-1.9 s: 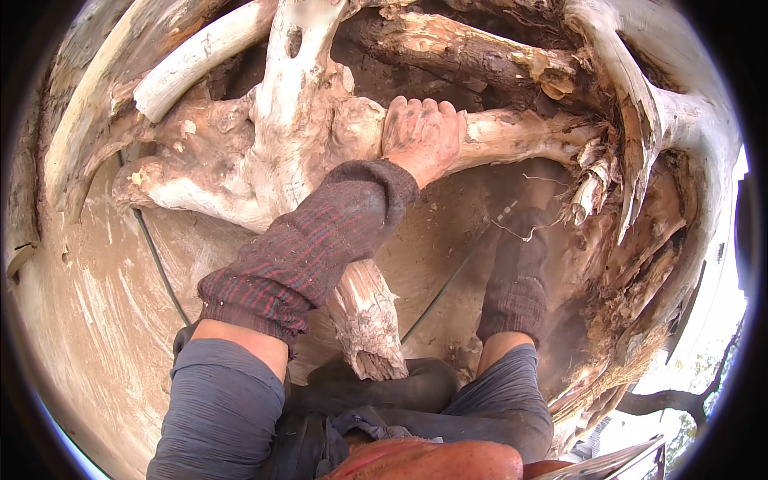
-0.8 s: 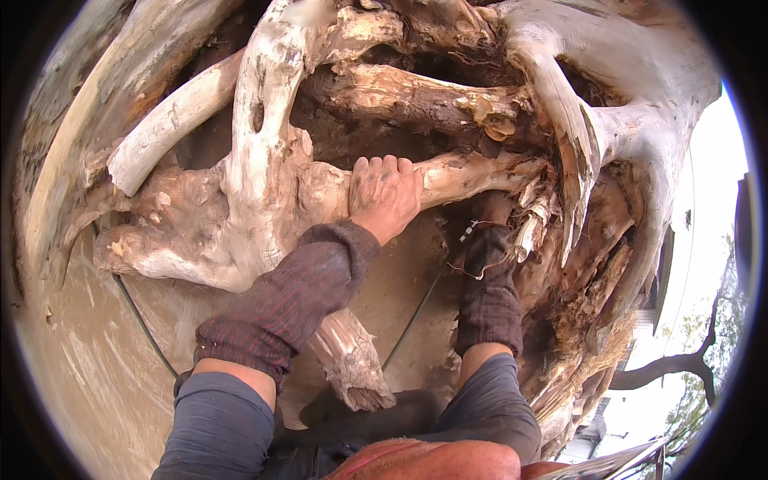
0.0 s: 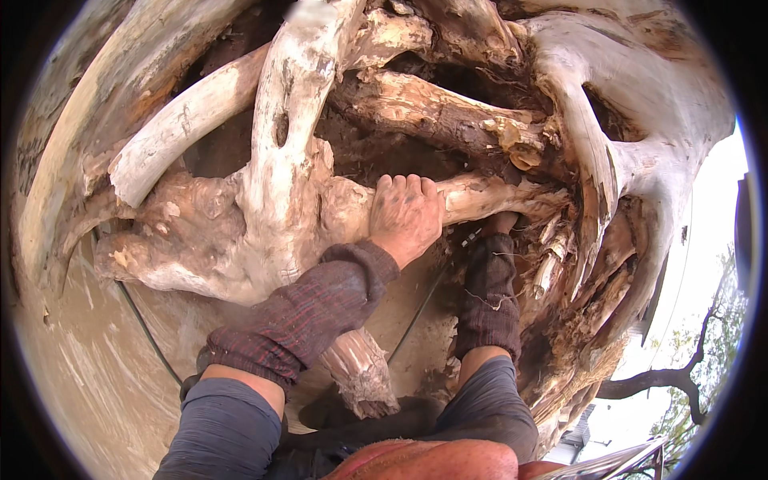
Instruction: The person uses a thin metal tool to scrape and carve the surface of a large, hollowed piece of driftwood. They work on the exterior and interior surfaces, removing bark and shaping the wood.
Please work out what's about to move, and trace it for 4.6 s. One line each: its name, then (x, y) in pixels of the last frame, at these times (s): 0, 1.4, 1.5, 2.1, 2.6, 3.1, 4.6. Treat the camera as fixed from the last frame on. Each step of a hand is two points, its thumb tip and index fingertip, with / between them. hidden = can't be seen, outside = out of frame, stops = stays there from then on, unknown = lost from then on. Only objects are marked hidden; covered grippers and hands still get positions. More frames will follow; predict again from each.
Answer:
air blow gun with thin metal nozzle and hose: hidden (472, 232) (467, 237) (465, 243) (474, 236) (469, 245) (465, 264)
left hand: (438, 200)/(424, 196) (408, 174)/(384, 169) (408, 169)/(383, 165) (412, 172)/(407, 161) (405, 171)/(399, 161) (405, 174)/(399, 163) (403, 203)/(399, 160)
right hand: (497, 186)/(492, 187) (467, 232)/(461, 240) (461, 239)/(455, 246) (459, 246)/(453, 251) (468, 240)/(461, 244) (462, 249)/(457, 252) (457, 268)/(452, 273)

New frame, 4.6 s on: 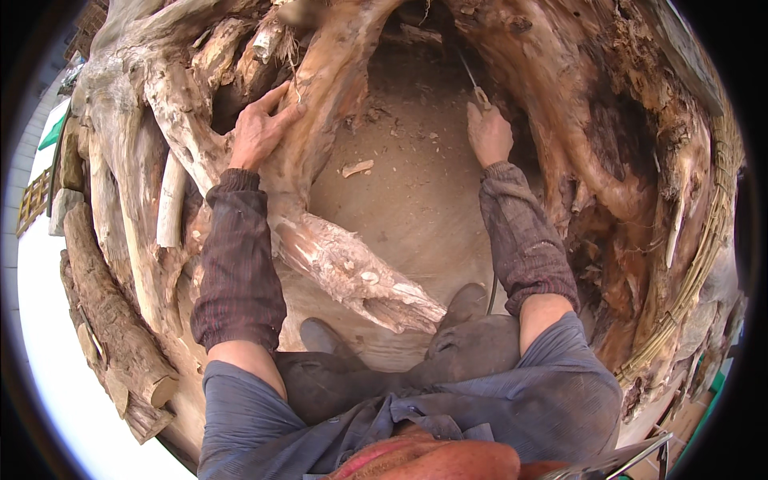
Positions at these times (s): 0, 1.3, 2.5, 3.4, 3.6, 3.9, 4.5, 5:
air blow gun with thin metal nozzle and hose: (480, 96) (441, 62) (449, 44) (446, 45) (445, 49) (446, 54) (436, 56) hidden
right hand: (469, 106)/(483, 116) (433, 71)/(448, 82) (442, 51)/(458, 62) (438, 54)/(454, 64) (438, 59)/(450, 70) (437, 62)/(448, 72) (428, 65)/(438, 75) (425, 66)/(433, 77)

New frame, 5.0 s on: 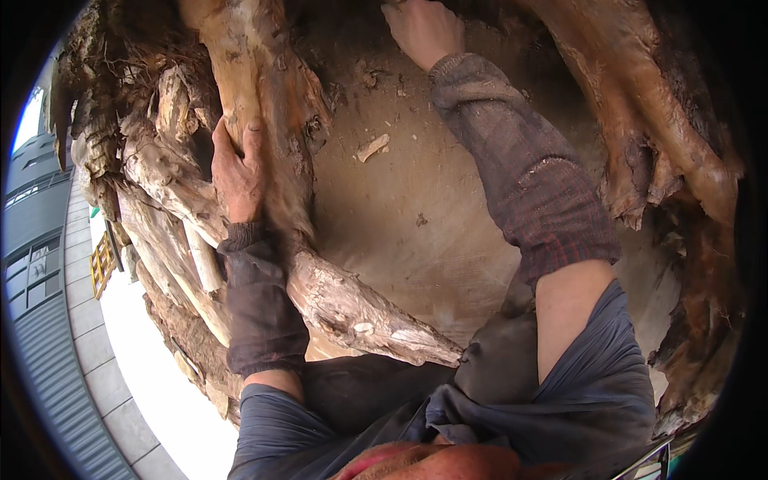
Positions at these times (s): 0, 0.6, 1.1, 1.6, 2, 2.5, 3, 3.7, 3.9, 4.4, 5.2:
air blow gun with thin metal nozzle and hose: hidden hidden hidden (422, 14) (412, 13) (459, 34) (510, 77) (545, 81) (545, 75) (531, 49) (529, 40)
left hand: (255, 122)/(226, 116) (256, 122)/(223, 114) (258, 121)/(224, 112) (256, 122)/(225, 112) (262, 121)/(225, 112) (265, 115)/(229, 106) (260, 121)/(233, 120) (255, 120)/(240, 123) (255, 119)/(241, 120) (249, 121)/(240, 115) (265, 130)/(249, 117)
right hand: (388, 8)/(410, 15) (398, 3)/(420, 11) (406, 12)/(430, 18) (411, 26)/(434, 34) (406, 30)/(431, 34) (447, 54)/(474, 49) (497, 93)/(520, 85) (528, 104)/(562, 102) (533, 99)/(566, 97) (532, 79)/(561, 73) (532, 74)/(556, 69)

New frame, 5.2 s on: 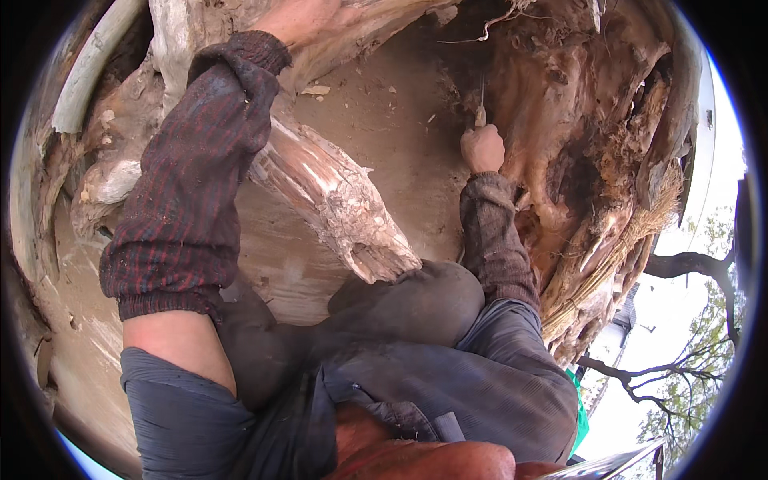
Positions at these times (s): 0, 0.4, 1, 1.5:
air blow gun with thin metal nozzle and hose: (481, 115) (474, 120) (469, 149) (415, 162)
left hand: (354, 11)/outside (361, 14)/outside (340, 6)/(310, 2) outside
right hand: (468, 129)/(479, 135) (461, 132)/(471, 139) (451, 149)/(460, 159) (404, 168)/(417, 173)

